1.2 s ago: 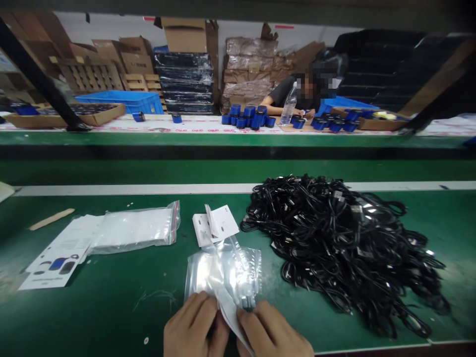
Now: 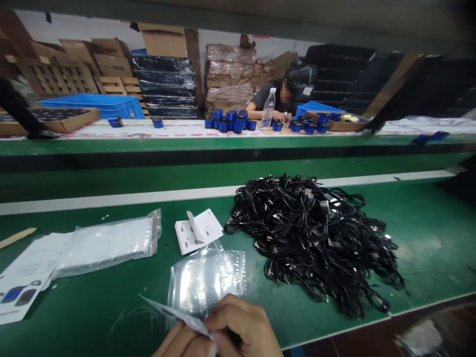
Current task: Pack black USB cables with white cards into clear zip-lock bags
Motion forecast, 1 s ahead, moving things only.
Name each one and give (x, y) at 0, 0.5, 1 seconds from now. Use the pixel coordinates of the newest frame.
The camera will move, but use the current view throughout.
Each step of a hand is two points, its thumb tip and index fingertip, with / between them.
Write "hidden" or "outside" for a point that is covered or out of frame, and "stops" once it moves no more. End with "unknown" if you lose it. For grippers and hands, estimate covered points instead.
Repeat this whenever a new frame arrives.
clear zip-lock bag: (181, 317) (184, 301) (187, 289)
folded white printed card: (177, 314) (180, 300) (182, 288)
clear zip-lock bag: hidden (269, 228) (252, 247)
right hand: (214, 325)/(200, 335) (237, 257)/(229, 259) (246, 200)/(244, 200)

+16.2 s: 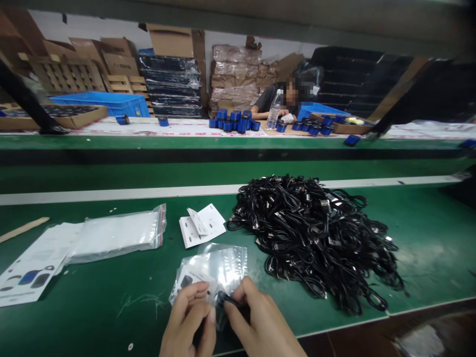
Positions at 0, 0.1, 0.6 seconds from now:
folded white printed card: (190, 283) (190, 283) (191, 273)
coiled black USB cable: (225, 301) (227, 313) (220, 310)
right hand: (231, 305)/(232, 310) (234, 317)/(232, 319) (224, 341)/(203, 302)

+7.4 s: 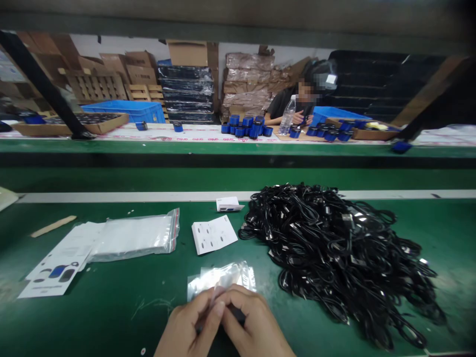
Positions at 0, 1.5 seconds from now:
left hand: (220, 303)/(228, 298) (226, 309)/(216, 327)
right hand: (220, 306)/(211, 317) (228, 343)/(217, 289)

